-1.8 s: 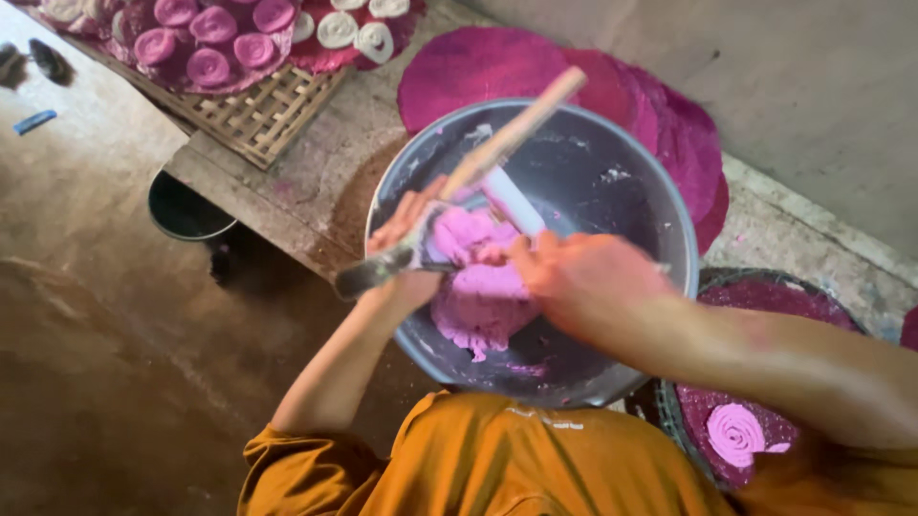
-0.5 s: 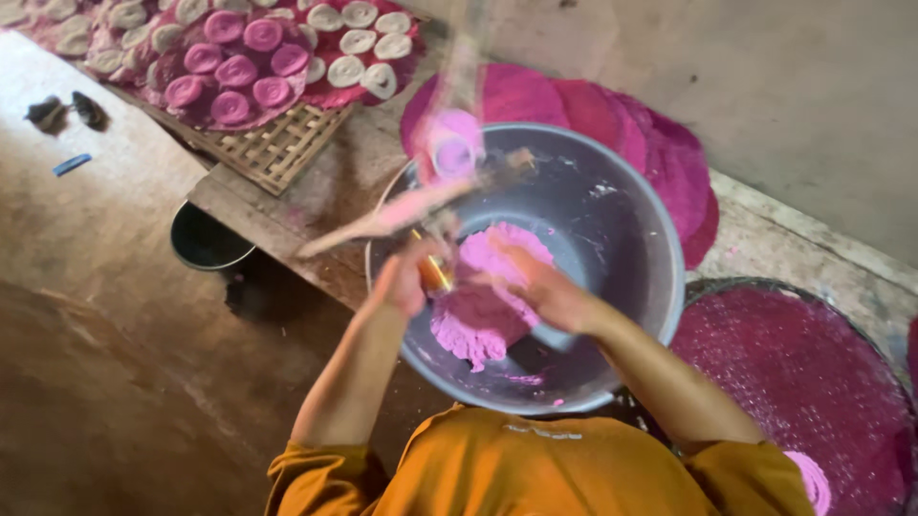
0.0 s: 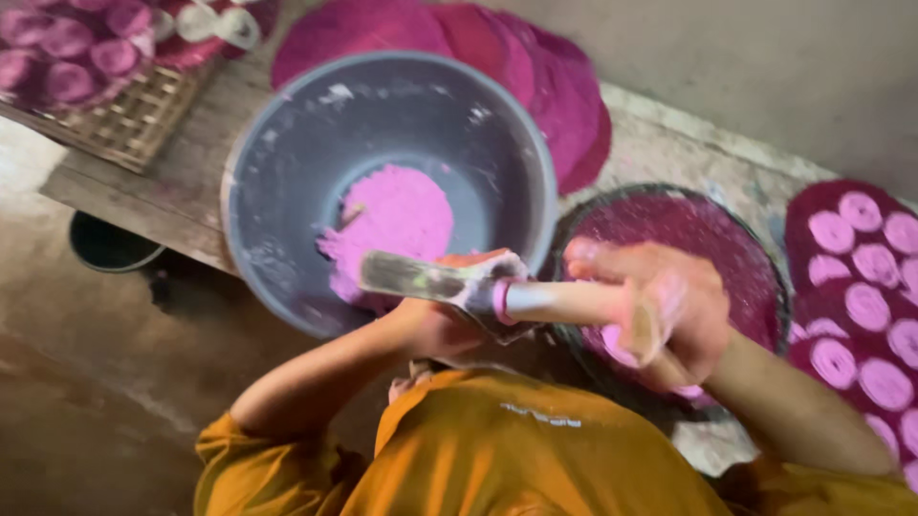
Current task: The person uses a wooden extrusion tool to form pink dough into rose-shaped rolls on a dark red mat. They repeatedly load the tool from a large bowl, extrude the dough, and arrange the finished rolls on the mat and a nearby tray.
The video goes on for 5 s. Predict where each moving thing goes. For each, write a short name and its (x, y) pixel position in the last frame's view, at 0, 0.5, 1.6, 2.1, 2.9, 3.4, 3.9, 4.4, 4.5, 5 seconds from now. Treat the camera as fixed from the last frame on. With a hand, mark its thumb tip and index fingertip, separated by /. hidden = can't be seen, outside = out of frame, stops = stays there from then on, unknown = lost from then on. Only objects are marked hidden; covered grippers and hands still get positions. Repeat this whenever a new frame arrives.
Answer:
wooden dough press: (531, 301) (651, 329) (709, 325) (670, 304) (682, 284) (692, 279) (703, 283) (700, 301) (720, 298) (719, 352)
left hand: (529, 323)/(520, 292) (647, 362)/(673, 316) (633, 216)/(675, 208) (601, 218)/(619, 219) (610, 188)/(636, 198) (615, 181)/(645, 191) (624, 186)/(649, 200) (626, 193)/(651, 213) (648, 195)/(675, 215) (640, 378)/(634, 365)
right hand: (627, 335)/(624, 270) (750, 370)/(708, 288) (809, 378)/(713, 367) (724, 352)/(697, 391) (741, 331)/(718, 366) (754, 325)/(731, 365) (763, 330)/(743, 373) (757, 350)/(739, 393) (784, 354)/(757, 393) (822, 408)/(745, 417)

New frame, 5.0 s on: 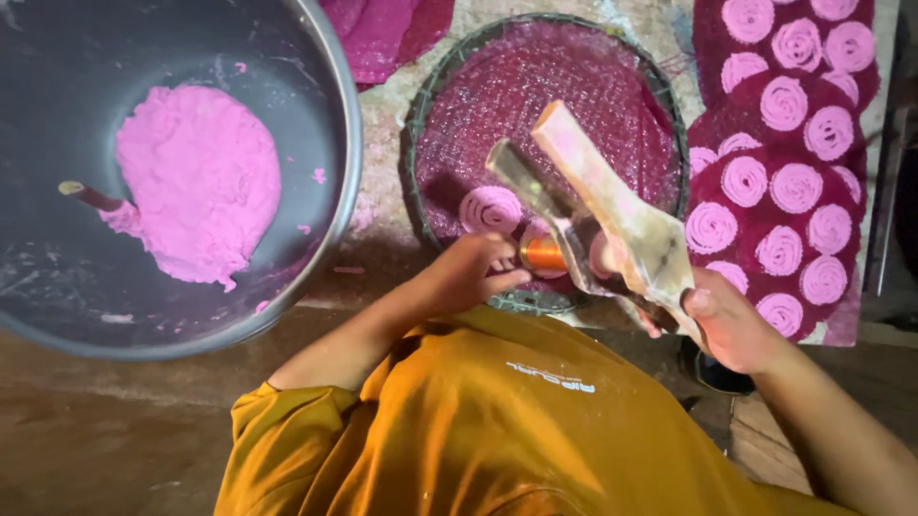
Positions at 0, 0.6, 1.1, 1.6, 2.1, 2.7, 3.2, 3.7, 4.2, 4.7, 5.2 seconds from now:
wooden dough press: (602, 236) (678, 228) (693, 236) (686, 239) (680, 233) (695, 228) (687, 194) (626, 181) (525, 158) (499, 161) (512, 155)
left hand: (522, 283)/(518, 268) (545, 199)/(559, 191) (560, 202)/(572, 199) (533, 189)/(542, 176) (511, 188)/(526, 180) (337, 170)/(321, 124) (466, 171)/(430, 114) (460, 210)/(406, 163) (395, 70)/(432, 93) (363, 72)/(407, 94) (367, 61)/(416, 87)
right hand: (705, 291)/(637, 300) (744, 300)/(663, 273) (740, 310)/(658, 280) (727, 309)/(640, 287) (719, 304)/(634, 284) (731, 302)/(650, 270) (736, 270)/(643, 246) (683, 237)/(623, 238) (591, 188)/(595, 226) (569, 190)/(576, 208) (586, 191)/(590, 220)

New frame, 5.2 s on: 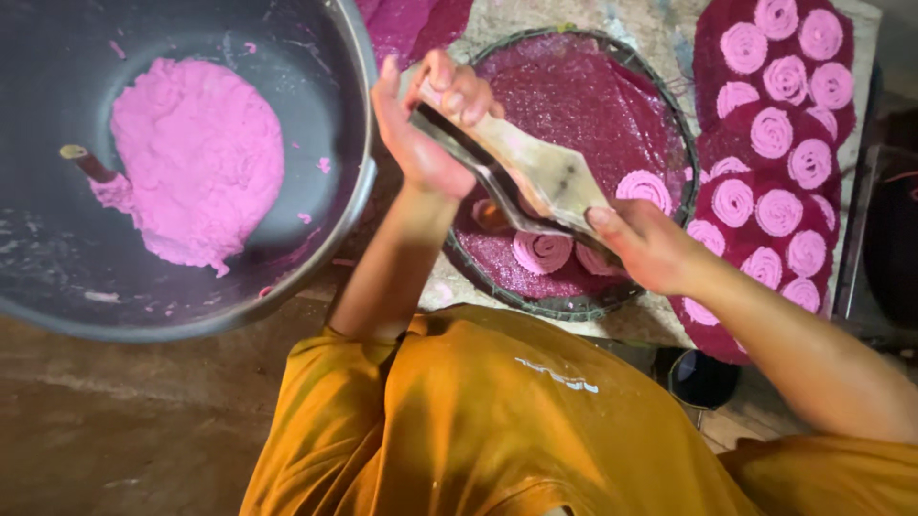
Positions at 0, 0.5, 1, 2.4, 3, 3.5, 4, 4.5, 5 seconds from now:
wooden dough press: (524, 169) (522, 170) (510, 154) (651, 223) (686, 245) (679, 214) (450, 460) (220, 394) outside
thin dough spatula: (90, 165) (90, 165) (90, 165) (90, 165) (90, 165) (90, 165) (90, 165) (90, 165) (35, 191)
left hand: (384, 63)/(433, 94) (388, 59)/(435, 90) (382, 36)/(428, 69) (528, 207)/(535, 197) (502, 206)/(532, 190) (523, 221)/(553, 150) (422, 447)/(462, 373) (168, 397)/(189, 360) outside
right hand: (593, 210)/(592, 237) (595, 209)/(604, 245) (583, 196)/(577, 214) (703, 279)/(633, 282) (719, 304)/(644, 299) (724, 289)/(647, 269) (533, 455)/(503, 359) (344, 441)/(342, 397) outside

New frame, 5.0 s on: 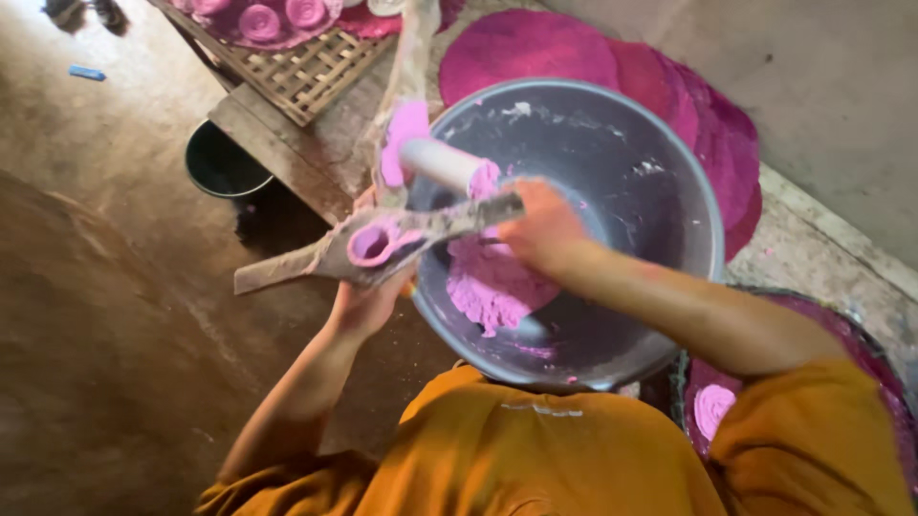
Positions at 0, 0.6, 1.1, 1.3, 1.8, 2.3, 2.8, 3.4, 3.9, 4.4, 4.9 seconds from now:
wooden dough press: (394, 201) (503, 223) (454, 177) (451, 154) (448, 145) (494, 230) (491, 203) (439, 122) (642, 264) (755, 464) (881, 436)
thin dough spatula: (537, 238) (571, 244) (563, 226) (509, 216) (511, 220) (567, 252) (571, 236) (509, 231) (490, 250) (473, 265) (473, 265)
left hand: (418, 250)/(418, 241) (500, 258)/(493, 191) (473, 209)/(454, 171) (471, 180)/(452, 149) (463, 175)/(450, 147) (507, 258)/(505, 227) (509, 238)/(497, 174) (444, 146)/(418, 98) (579, 323)/(603, 298) (741, 472)/(755, 443) (823, 437)/(851, 405)
right hand: (507, 217)/(503, 193) (591, 255)/(577, 246) (622, 264)/(605, 228) (543, 263)/(528, 220) (544, 260)/(537, 231) (541, 269)/(531, 252) (541, 243)/(540, 231) (532, 252)/(526, 231) (753, 235)/(696, 196) outside/(871, 515) outside/(842, 472)

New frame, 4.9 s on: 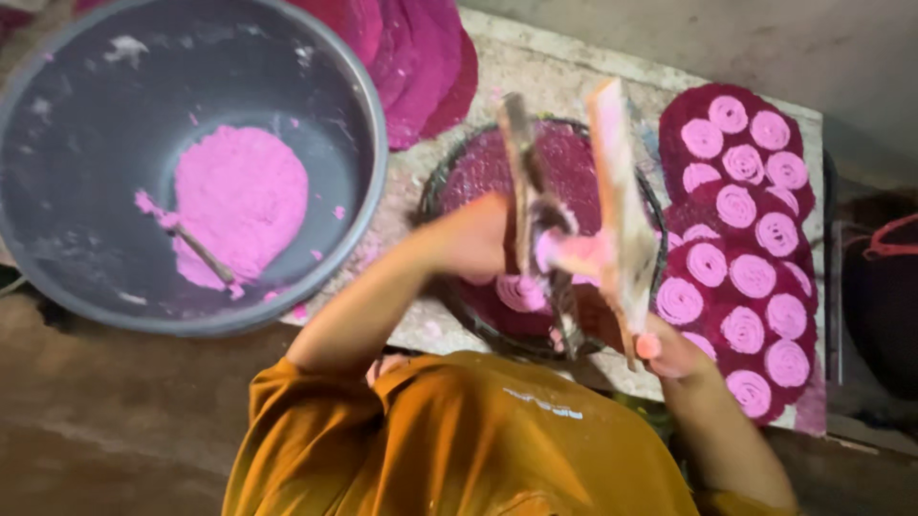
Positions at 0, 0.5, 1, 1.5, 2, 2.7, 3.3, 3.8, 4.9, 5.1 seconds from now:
wooden dough press: (574, 244) (674, 238) (544, 275) (533, 238) (532, 220) (563, 231) (616, 191) (539, 277) (523, 199) (504, 203)
round tray with dark red mat: (545, 229) (543, 248) (537, 216) stops
left hand: (531, 269)/(553, 227) (461, 227)/(444, 207) (456, 166)/(514, 150) (457, 166)/(475, 152) (445, 131)/(469, 132) (480, 183)/(505, 186) (466, 242)/(477, 226) (423, 150)/(481, 121) (426, 110)/(455, 117) (399, 112)/(434, 121)
right hand: (657, 343)/(573, 287) (685, 328)/(630, 272) (617, 298)/(560, 318) (602, 278)/(580, 312) (601, 264)/(583, 303) (640, 255)/(589, 263) (663, 231)/(613, 222) (600, 279)/(570, 302) (591, 236)/(579, 276) (571, 247)/(561, 290)

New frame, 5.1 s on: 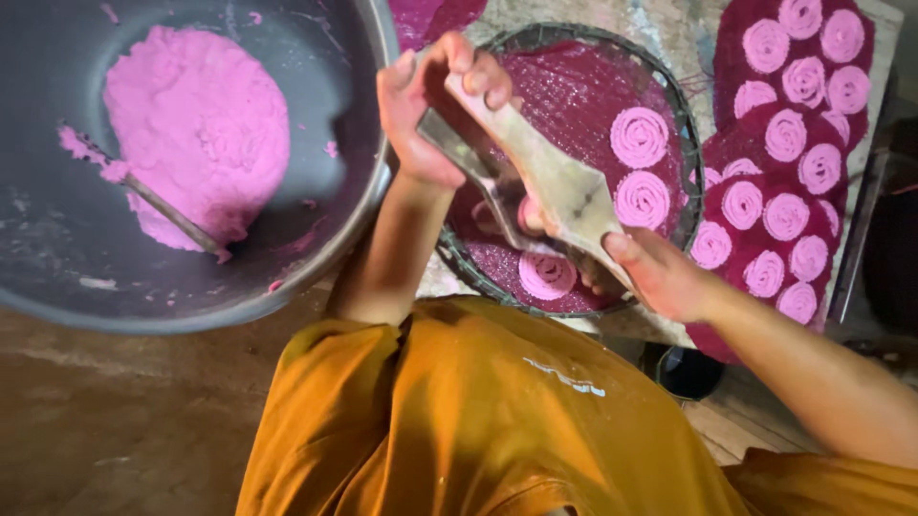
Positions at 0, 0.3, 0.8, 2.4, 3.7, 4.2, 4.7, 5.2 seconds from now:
wooden dough press: (542, 186) (583, 181) (594, 187) (725, 185) (567, 173) (576, 171) (583, 171) (580, 192)
misshapen pink dough spiral: (486, 216) (486, 216) (486, 216) (443, 196) (224, 140) stops
left hand: (401, 58)/(454, 75) (453, 46)/(502, 60) (473, 53)/(516, 72) (406, 215)/(418, 187) (425, 65)/(470, 102) (442, 55)/(487, 92) (456, 51)/(499, 87) (460, 61)/(500, 103)
right hand: (619, 238)/(594, 276) (659, 224)/(629, 257) (670, 231)/(639, 268) (767, 270)/(697, 215) (629, 213)/(629, 237) (642, 212)/(644, 246) (653, 208)/(653, 249) (647, 228)/(631, 251)

